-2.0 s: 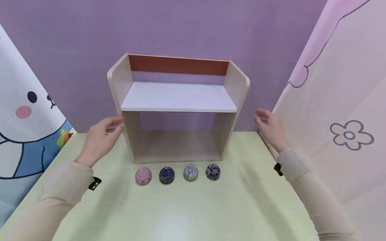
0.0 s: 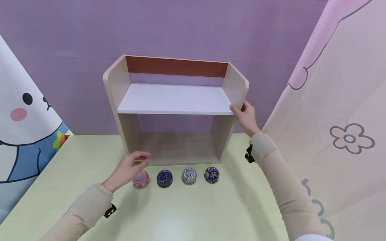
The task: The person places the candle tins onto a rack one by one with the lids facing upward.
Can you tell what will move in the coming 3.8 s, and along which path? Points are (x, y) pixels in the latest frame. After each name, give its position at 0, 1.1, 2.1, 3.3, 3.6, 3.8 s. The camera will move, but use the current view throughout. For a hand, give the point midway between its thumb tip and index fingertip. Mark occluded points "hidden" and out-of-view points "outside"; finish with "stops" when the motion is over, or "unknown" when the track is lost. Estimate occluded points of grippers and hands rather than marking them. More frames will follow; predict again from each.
left hand: (147, 159) (150, 168) (142, 180) stops

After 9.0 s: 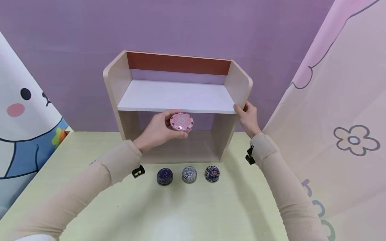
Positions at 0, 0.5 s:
pink patterned candle tin: (182, 123) (186, 97)
left hand: (183, 123) (189, 97)

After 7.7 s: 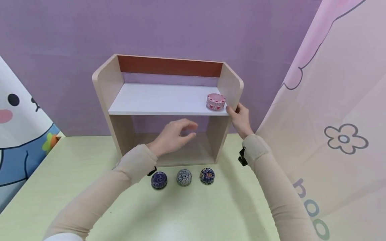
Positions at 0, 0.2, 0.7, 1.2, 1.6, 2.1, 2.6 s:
left hand: (195, 131) (191, 142) (179, 156) (168, 170) (166, 176) (162, 182) (160, 184)

